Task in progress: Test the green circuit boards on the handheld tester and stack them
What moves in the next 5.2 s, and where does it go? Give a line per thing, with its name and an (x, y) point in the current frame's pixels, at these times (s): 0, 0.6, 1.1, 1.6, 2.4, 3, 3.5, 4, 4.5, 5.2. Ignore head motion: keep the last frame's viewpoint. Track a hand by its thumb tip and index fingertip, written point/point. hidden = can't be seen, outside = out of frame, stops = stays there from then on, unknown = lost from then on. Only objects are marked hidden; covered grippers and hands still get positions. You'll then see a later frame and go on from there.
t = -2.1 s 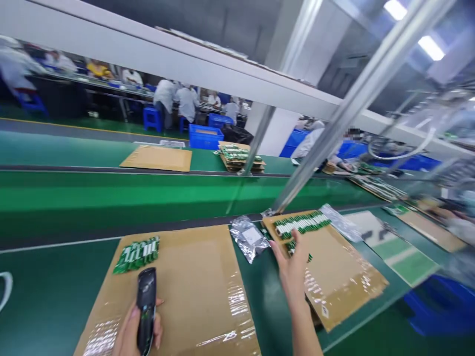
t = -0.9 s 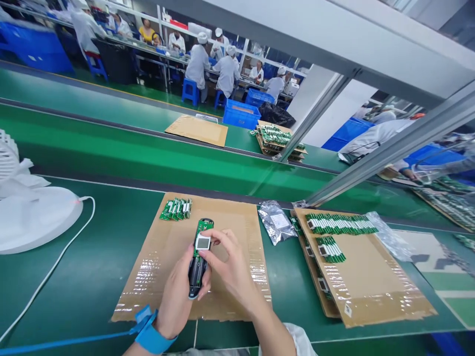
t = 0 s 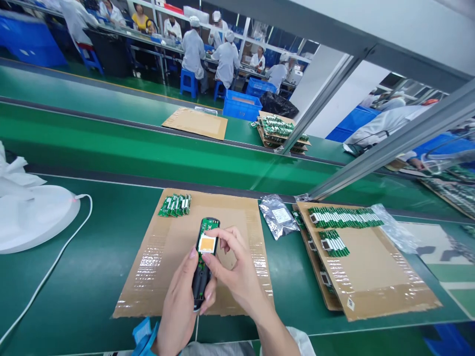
black handheld tester: (202, 271) (206, 257) (184, 255) (181, 256) (189, 267) (190, 272) (190, 273) (193, 269) (178, 249) (170, 255)
green circuit board with display: (209, 241) (215, 242) (221, 256) (221, 256) (221, 256) (221, 256) (221, 256) (221, 256) (221, 256) hidden
green circuit board with display: hidden hidden hidden (200, 212) (193, 236) (195, 240) (195, 242) (200, 240) (232, 253) (226, 261)
left hand: (201, 250)/(210, 264) (201, 254)/(207, 252) (179, 252)/(193, 253) (175, 247)/(193, 253) (184, 244)/(199, 261) (185, 249)/(203, 259) (185, 250)/(204, 262) (191, 252)/(205, 257) (178, 242)/(188, 244) (167, 250)/(181, 253)
right hand: (207, 252)/(204, 236) (210, 246)/(216, 241) (199, 223)/(209, 219) (202, 214)/(201, 205) (197, 246)/(193, 230) (199, 252)/(194, 234) (199, 252)/(195, 234) (196, 252)/(200, 235) (229, 253)/(231, 248) (186, 212)/(196, 210)

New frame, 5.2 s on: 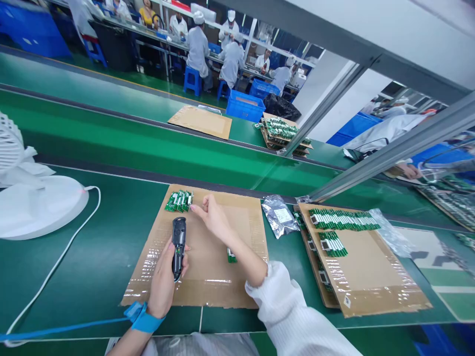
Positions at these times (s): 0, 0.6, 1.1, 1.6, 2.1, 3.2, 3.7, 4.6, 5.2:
black handheld tester: (178, 247) (181, 246) (189, 254) (192, 260) (193, 263) (189, 241) (185, 244) (184, 246) (191, 255)
green circuit board with display: hidden (201, 223) (199, 232) (199, 232) (201, 233) (237, 247) hidden hidden hidden
left hand: (175, 242)/(188, 246) (175, 236)/(192, 244) (186, 235)/(201, 243) (190, 238)/(201, 252) (192, 241)/(203, 249) (188, 235)/(195, 232) (182, 239)/(194, 242) (180, 235)/(194, 245) (188, 236)/(199, 251)
right hand: (193, 207)/(203, 206) (205, 222)/(201, 216) (199, 242)/(199, 226) (200, 241)/(198, 226) (202, 245)/(199, 228) (233, 247)/(237, 242) (210, 230)/(220, 221) (198, 234)/(197, 216) (200, 239)/(196, 225)

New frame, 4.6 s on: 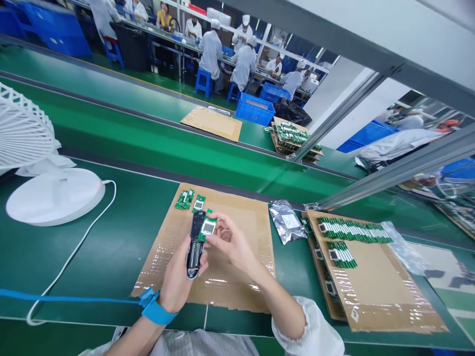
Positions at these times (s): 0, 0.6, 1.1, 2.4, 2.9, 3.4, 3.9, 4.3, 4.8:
black handheld tester: (195, 244) (202, 253) (204, 257) (199, 240) (192, 244) (189, 244) (197, 257) (200, 263) (202, 264)
green circuit board with display: (209, 226) (208, 229) (211, 232) (245, 248) hidden hidden hidden hidden hidden
green circuit board with display: (199, 204) (199, 204) (199, 204) (199, 204) (197, 204) (202, 216) (203, 230) (208, 234) (210, 235)
left hand: (192, 233)/(204, 244) (199, 235)/(210, 250) (201, 237)/(211, 254) (199, 236)/(204, 232) (189, 240)/(200, 242) (185, 233)/(198, 242) (194, 237)/(205, 253) (196, 240)/(205, 260) (198, 241)/(208, 263)
right hand: (209, 233)/(209, 216) (210, 238)/(208, 224) (211, 242)/(209, 225) (242, 248)/(246, 244) (203, 209)/(205, 204) (201, 222)/(204, 211) (202, 238)/(205, 226) (207, 245)/(208, 229) (209, 246)/(210, 229)

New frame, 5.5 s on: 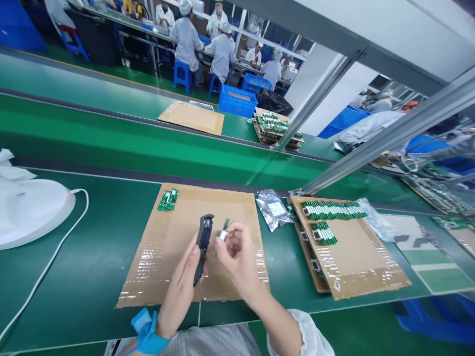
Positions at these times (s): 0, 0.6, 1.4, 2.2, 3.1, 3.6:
black handheld tester: (203, 248) (167, 242) (173, 241) (183, 255) (200, 252) (195, 239)
green circuit board with display: hidden hidden (190, 212) (189, 228) (209, 231) (232, 239)
left hand: (197, 245)/(204, 236) (164, 238)/(177, 239) (168, 232)/(184, 239) (177, 236)/(190, 252) (196, 244)/(204, 241) (193, 236)/(203, 238)
right hand: (219, 237)/(226, 230) (205, 231)/(216, 219) (188, 218)/(187, 207) (188, 238)/(186, 224) (199, 240)/(207, 229) (230, 242)/(231, 234)

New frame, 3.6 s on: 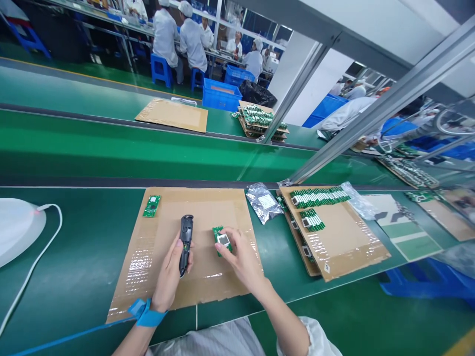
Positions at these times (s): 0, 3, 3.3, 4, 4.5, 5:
black handheld tester: (185, 243) hidden (153, 237) (170, 250) (177, 258) (178, 263)
green circuit board with display: (152, 206) hidden (178, 221) (179, 221) (181, 226) (181, 232)

